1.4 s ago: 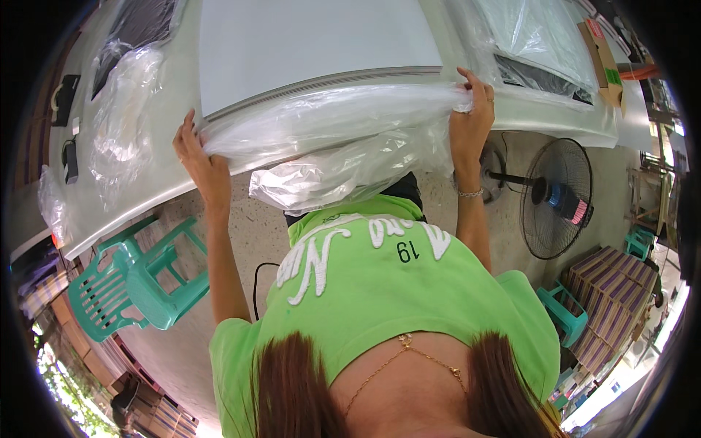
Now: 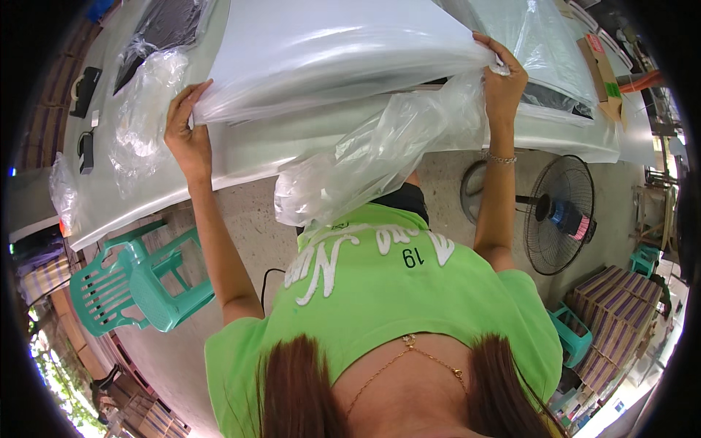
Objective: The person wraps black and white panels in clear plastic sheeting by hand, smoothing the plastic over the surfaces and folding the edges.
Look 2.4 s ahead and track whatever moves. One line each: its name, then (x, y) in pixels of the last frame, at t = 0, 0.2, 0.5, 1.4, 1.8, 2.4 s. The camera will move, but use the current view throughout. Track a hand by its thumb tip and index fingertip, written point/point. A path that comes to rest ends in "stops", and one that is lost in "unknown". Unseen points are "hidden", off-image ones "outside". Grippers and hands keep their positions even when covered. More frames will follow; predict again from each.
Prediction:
black and white panel: (334, 33) (322, 10) outside hidden hidden hidden
clear plastic sheeting: (389, 131) (402, 114) (420, 47) outside outside outside
left hand: (198, 112)/(205, 81) (151, 77)/(149, 53) unknown
right hand: (490, 66)/(482, 36) (517, 30)/(513, 8) unknown

